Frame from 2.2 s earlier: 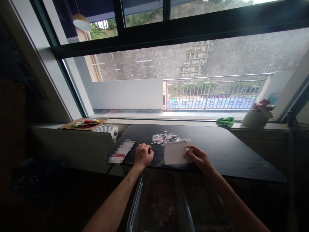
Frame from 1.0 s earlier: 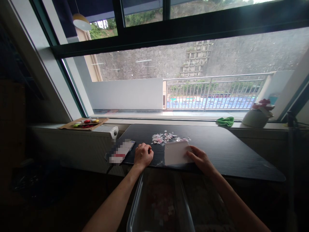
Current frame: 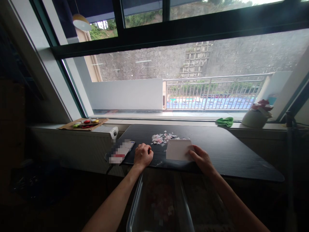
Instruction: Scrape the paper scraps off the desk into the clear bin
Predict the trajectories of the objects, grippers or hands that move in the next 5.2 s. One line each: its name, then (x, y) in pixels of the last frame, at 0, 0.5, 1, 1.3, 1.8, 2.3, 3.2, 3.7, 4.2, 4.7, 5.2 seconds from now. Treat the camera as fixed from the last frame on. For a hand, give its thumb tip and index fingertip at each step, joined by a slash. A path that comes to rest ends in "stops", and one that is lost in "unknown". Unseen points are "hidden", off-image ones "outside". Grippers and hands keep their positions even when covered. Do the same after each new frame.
white plastic scraper card: (178, 150) (177, 152) (179, 147) (177, 146) (173, 153) (173, 151) (169, 155) (170, 156) (180, 143) (191, 138) (185, 138)
right hand: (187, 151)/(185, 148) (186, 152)/(184, 149) (186, 150)/(187, 148) (184, 150)/(186, 148) (182, 153)/(181, 150) (181, 152)/(180, 149) (177, 155)/(176, 153) (178, 155)/(177, 153) (189, 146)/(188, 144) (196, 143)/(197, 142) (192, 142)/(191, 141)

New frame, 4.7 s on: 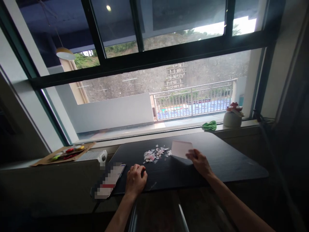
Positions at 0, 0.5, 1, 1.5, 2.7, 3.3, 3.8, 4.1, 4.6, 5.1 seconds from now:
white plastic scraper card: (182, 150) (176, 151) (177, 153) (176, 156) (176, 158) (172, 167) (173, 170) (171, 174) (179, 162) (176, 173)
small paper scrap: hidden (168, 162) (169, 163) (166, 169) (160, 178) (159, 180) (159, 181) (157, 190) hidden hidden
right hand: (187, 153)/(188, 152) (183, 154)/(182, 153) (184, 156)/(183, 156) (187, 158)/(184, 156) (184, 160)/(183, 158) (180, 168)/(180, 168) (181, 174)/(182, 173) (179, 176)/(179, 175) (185, 166)/(185, 165) (183, 179)/(183, 177)

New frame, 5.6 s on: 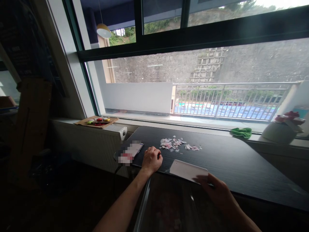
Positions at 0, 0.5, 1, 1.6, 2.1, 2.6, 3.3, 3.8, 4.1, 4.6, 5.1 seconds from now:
white plastic scraper card: (188, 171) (190, 171) (197, 149) (192, 147) (192, 148) (197, 148) stops
left hand: (160, 155)/(161, 156) (160, 156)/(161, 155) (159, 155)/(160, 155) (159, 155)/(160, 155) (159, 155)/(160, 155) (159, 155)/(160, 155) (179, 160)/(179, 157) (175, 159)/(176, 157) (175, 160)/(176, 160) (172, 154)/(173, 154) (169, 152)/(173, 153)
right hand: (199, 179)/(195, 177) (199, 180)/(196, 179) (206, 153)/(205, 153) (198, 152)/(197, 151) (200, 153)/(198, 152) (204, 153)/(203, 153) (203, 154)/(201, 153) (205, 154)/(203, 153) stops

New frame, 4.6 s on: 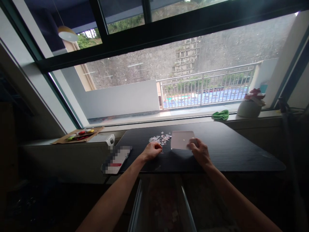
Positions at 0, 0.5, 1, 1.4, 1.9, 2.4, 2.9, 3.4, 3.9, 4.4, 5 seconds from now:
white plastic scraper card: (183, 140) (183, 140) (182, 140) (182, 140) (190, 144) (201, 148) (204, 150) (203, 152) (201, 155) (202, 155) (174, 146)
small paper scrap: hidden hidden hidden hidden (178, 155) (189, 158) (191, 162) (193, 168) (193, 171) hidden hidden
left hand: (161, 150)/(163, 151) (157, 150)/(162, 150) (154, 152)/(157, 152) (150, 155)/(153, 153) stops
right hand: (191, 143)/(189, 142) (191, 144)/(189, 142) (188, 143)/(187, 142) (189, 143)/(188, 143) (200, 147)/(198, 147) (210, 151)/(209, 149) (213, 151)/(211, 149) (212, 153)/(210, 151) (212, 154)/(209, 153) (212, 153)/(208, 152) (181, 150)/(181, 149)

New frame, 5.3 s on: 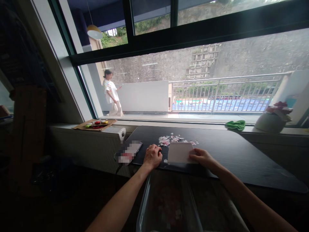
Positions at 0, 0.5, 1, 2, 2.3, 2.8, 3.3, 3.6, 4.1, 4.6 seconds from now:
white plastic scraper card: (180, 153) (177, 155) (183, 158) (182, 141) (185, 142) (179, 142) (180, 145) (180, 145) (185, 151) (206, 150)
right hand: (188, 157)/(188, 155) (184, 158)/(185, 156) (191, 161)/(192, 160) (189, 146)/(189, 145) (192, 147)/(191, 146) (185, 147)/(186, 147) (188, 149)/(188, 148) (188, 148)/(188, 148) (195, 153)/(195, 153) (217, 155)/(215, 154)

